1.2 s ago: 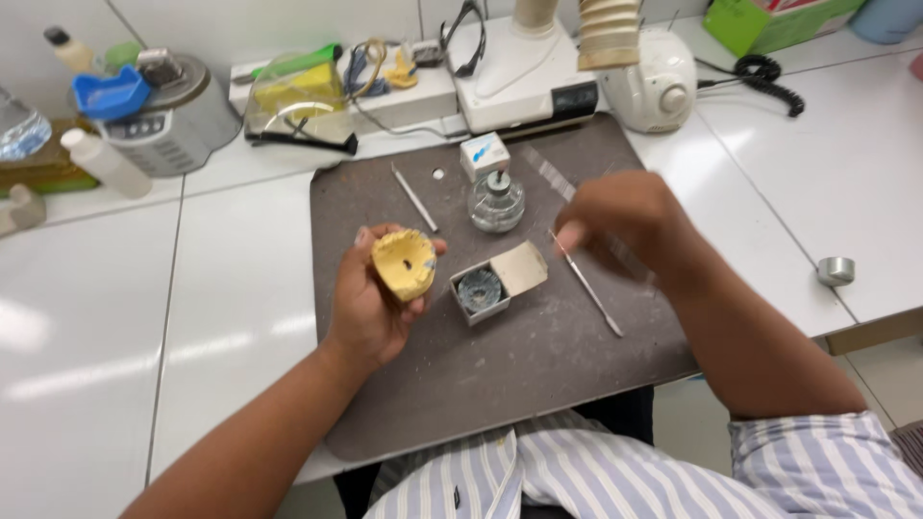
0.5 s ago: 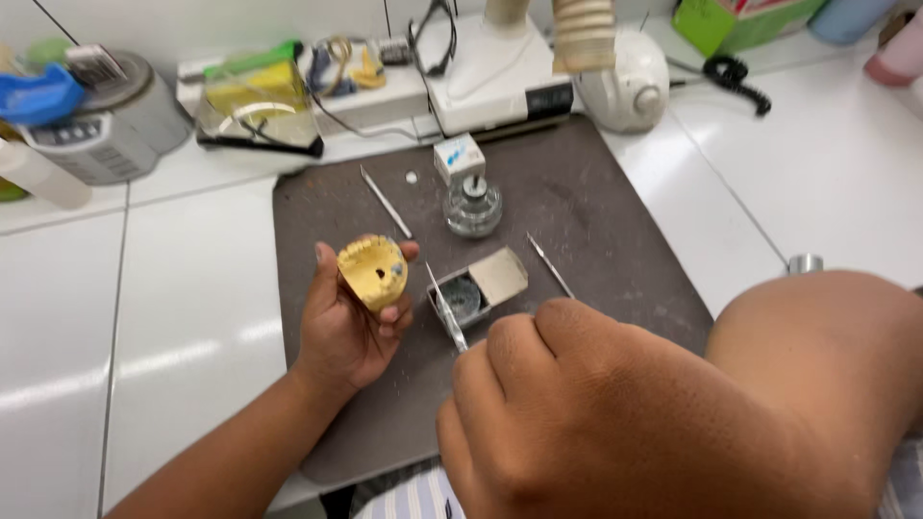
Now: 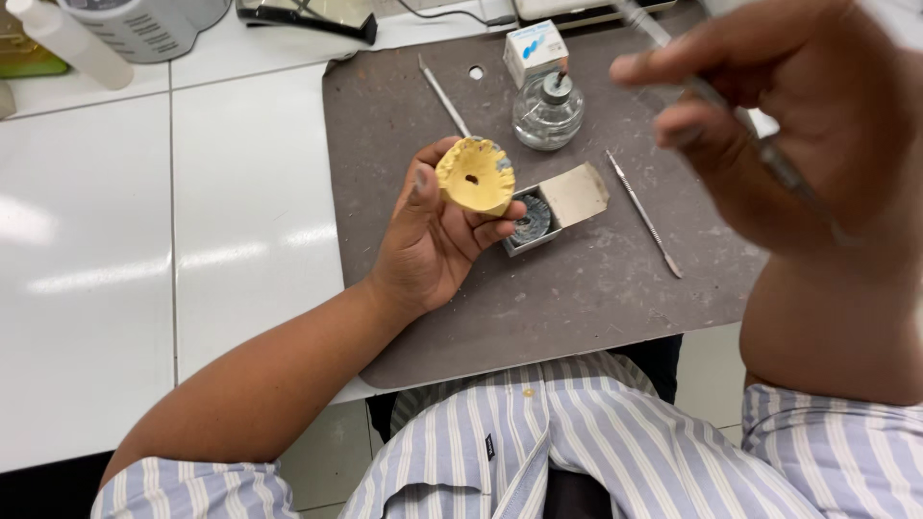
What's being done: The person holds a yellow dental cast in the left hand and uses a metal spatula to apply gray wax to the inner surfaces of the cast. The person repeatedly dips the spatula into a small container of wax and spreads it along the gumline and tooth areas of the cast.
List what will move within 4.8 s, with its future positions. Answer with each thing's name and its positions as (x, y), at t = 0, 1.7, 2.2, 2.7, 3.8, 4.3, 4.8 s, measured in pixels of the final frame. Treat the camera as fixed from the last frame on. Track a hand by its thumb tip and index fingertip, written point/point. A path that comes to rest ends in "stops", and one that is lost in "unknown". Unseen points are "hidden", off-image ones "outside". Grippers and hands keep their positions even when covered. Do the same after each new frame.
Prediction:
yellow dental cast: (476, 176) (473, 177) (456, 175) (458, 179) (466, 184) (469, 181) (476, 204)
metal wax tool with hooked tip: (717, 104) hidden (603, 142) (588, 149) hidden hidden hidden
left hand: (415, 166)/(461, 147) (455, 187)/(455, 146) (422, 176)/(441, 154) (427, 177)/(445, 159) (436, 178)/(456, 152) (443, 190)/(457, 155) (487, 255)/(444, 194)

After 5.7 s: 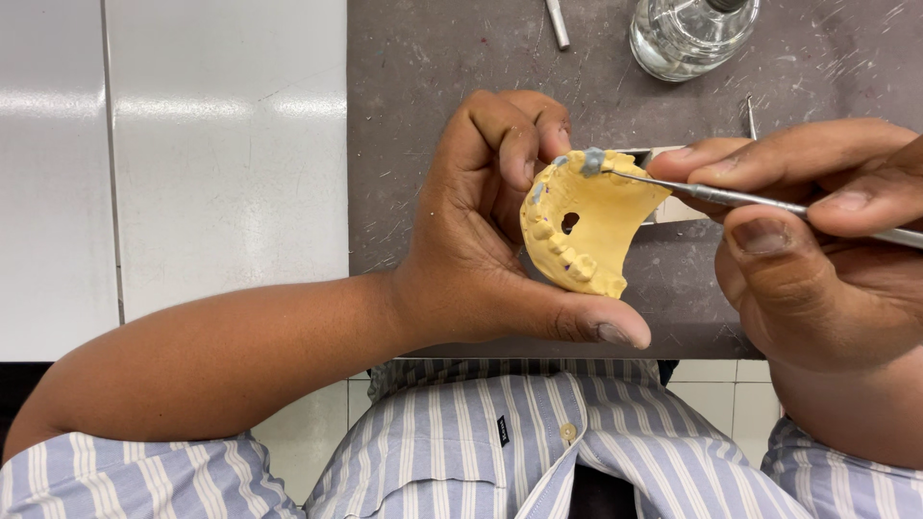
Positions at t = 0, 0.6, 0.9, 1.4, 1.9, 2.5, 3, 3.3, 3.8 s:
yellow dental cast: (588, 221) (586, 221) (586, 224) (586, 224) (585, 223) (583, 197) (575, 145) (568, 142) (568, 148)
metal wax tool with hooked tip: (815, 215) (801, 221) (801, 223) (797, 229) (791, 232) (880, 157) hidden hidden hidden
left hand: (605, 333)/(525, 188) (601, 339)/(524, 190) (602, 343)/(526, 192) (603, 345)/(526, 192) (603, 341)/(527, 189) (576, 297)/(535, 153) (478, 109)/(581, 88) (471, 91)/(587, 82) (481, 102)/(579, 87)
right hand: (756, 219)/(823, 192) (757, 227)/(815, 199) (754, 235)/(812, 214) (741, 237)/(789, 215) (737, 234)/(793, 215) (863, 164)/(824, 122) (918, 31)/(916, 23) (917, 13)/outside unknown

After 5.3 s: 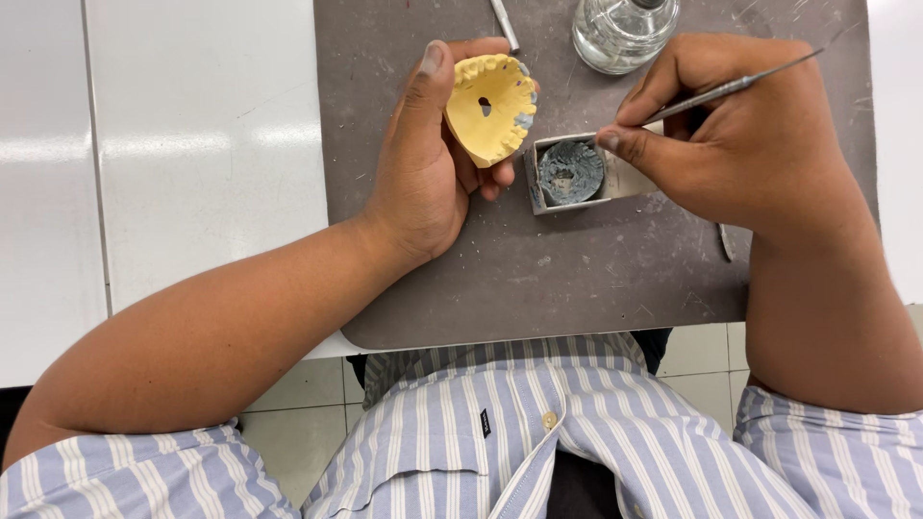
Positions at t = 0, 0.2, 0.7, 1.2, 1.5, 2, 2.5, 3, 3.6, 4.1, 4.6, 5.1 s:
yellow dental cast: (490, 108) (497, 115) (502, 115) (502, 116) (508, 103) (520, 110) (522, 112) (523, 115) (526, 120) (511, 102) stops
metal wax tool with hooked tip: (702, 98) (686, 101) (707, 95) (732, 88) (750, 84) (761, 109) (752, 119) (759, 120) (757, 117) hidden hidden hidden
left hand: (427, 41)/(506, 52) (443, 50)/(514, 60) (451, 47)/(520, 60) (450, 50)/(521, 67) (443, 79)/(492, 48) (499, 151)/(481, 73) (503, 166)/(478, 81) (507, 166)/(481, 79) (510, 168)/(489, 84) (482, 112)/(481, 67) (478, 105)/(483, 64) (476, 104)/(484, 65)
right hand: (602, 133)/(637, 126) (591, 141)/(629, 137) outside/(809, 14) outside/(803, 10) (709, 72)/(741, 57) (703, 87)/(741, 85) (684, 98)/(733, 93) (692, 100)/(716, 81) (700, 97)/(709, 79) (807, 3)/(792, 14) outside/(765, 29) (785, 3)/(758, 42)

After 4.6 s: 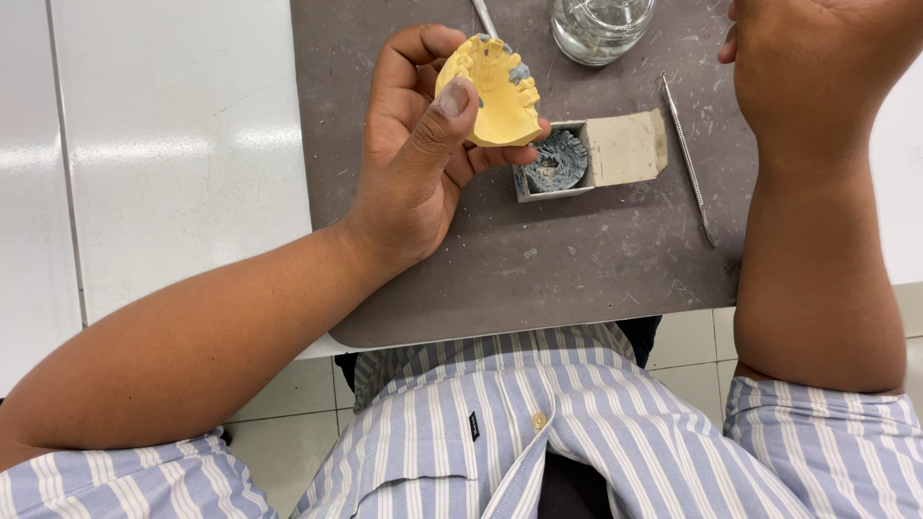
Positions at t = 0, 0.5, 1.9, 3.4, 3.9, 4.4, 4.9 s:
yellow dental cast: (490, 91) (489, 94) (503, 103) (528, 159) (526, 159) (524, 159) (507, 127)
metal wax tool with hooked tip: hidden hidden hidden (730, 158) (738, 159) (736, 157) (816, 112)
left hand: (458, 95)/(462, 54) (456, 93)/(463, 56) (481, 88)/(489, 59) (549, 257)/(471, 144) (544, 256)/(469, 143) (541, 255)/(466, 142) (434, 129)/(482, 79)
right hand: outside/(738, 19) outside/(732, 32) outside/(759, 30) (673, 143)/(712, 126) (686, 142)/(717, 124) (687, 141)/(715, 124) (789, 118)/(796, 101)

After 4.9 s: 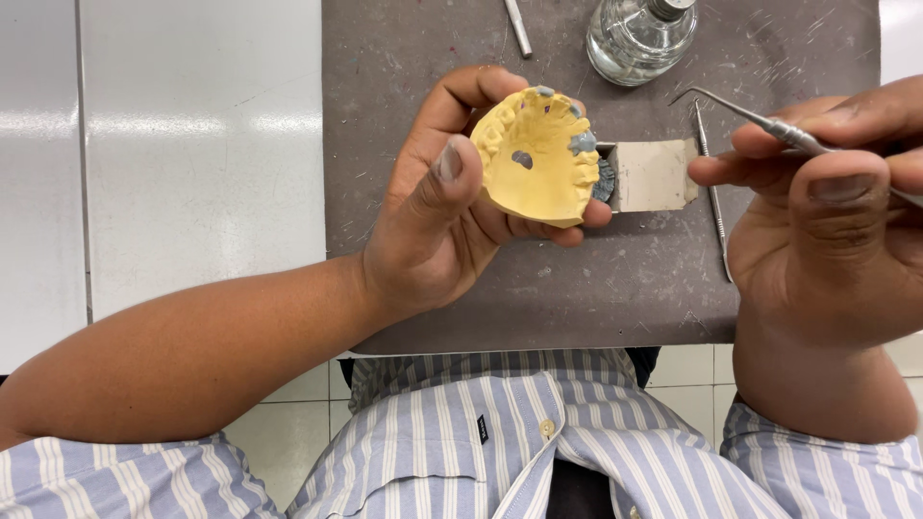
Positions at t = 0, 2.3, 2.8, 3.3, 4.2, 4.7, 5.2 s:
yellow dental cast: (537, 157) (561, 101) (585, 125) (600, 148) (602, 104) (588, 165) (553, 140)
metal wax tool with hooked tip: (862, 172) (749, 115) stops
left hand: (462, 157)/(514, 103) (522, 118)/(562, 14) (549, 143)/(569, 15) (552, 170)/(600, 46) (560, 151)/(594, 51) (561, 143)/(591, 109) (523, 159)/(566, 70)

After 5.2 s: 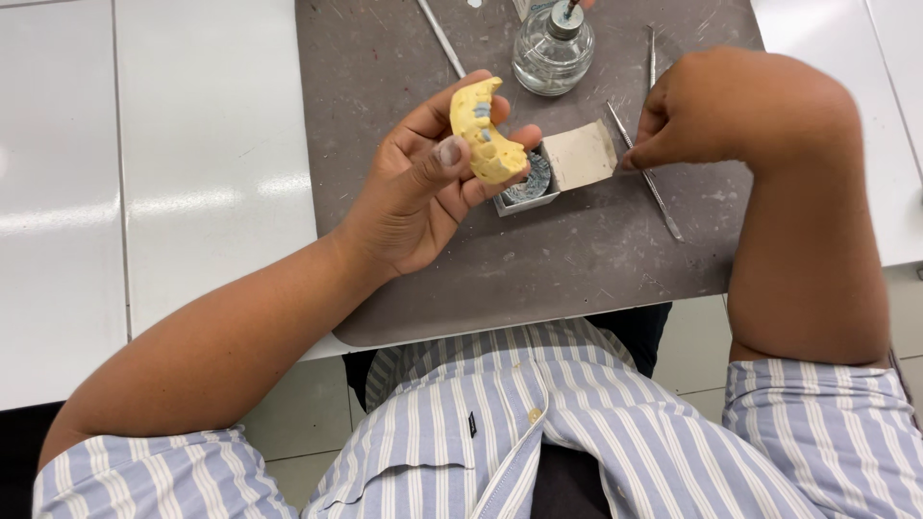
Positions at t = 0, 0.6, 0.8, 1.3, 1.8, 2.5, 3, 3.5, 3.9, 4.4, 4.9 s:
yellow dental cast: (486, 131) (516, 132) (510, 135) (460, 147) (444, 171) (465, 237) (468, 246) (463, 248) (460, 249) (462, 252) (460, 228)
metal wax spatula with flat blade: (643, 170) (733, 70) (840, 54) (657, 66) (677, 106) (623, 231) (654, 288) (642, 279) (671, 304) (682, 314) (679, 268)
left hand: (458, 143)/(491, 81) (510, 179)/(499, 78) (515, 190)/(481, 104) (482, 203)/(471, 65) (484, 214)/(460, 91) (507, 258)/(469, 178) (508, 263)/(471, 189) (514, 262)/(465, 194) (511, 261)/(465, 196) (513, 264)/(464, 197) (500, 273)/(447, 187)
right hand: (643, 159)/(668, 146) (745, 42)/(744, 68) (866, 19)/(839, 50) (689, 81)/(645, 72) (672, 140)/(679, 108) (563, 247)/(583, 248) (592, 301)/(598, 287) (574, 295)/(577, 279) (627, 311)/(611, 293) (624, 321)/(580, 316) (644, 291)/(588, 267)

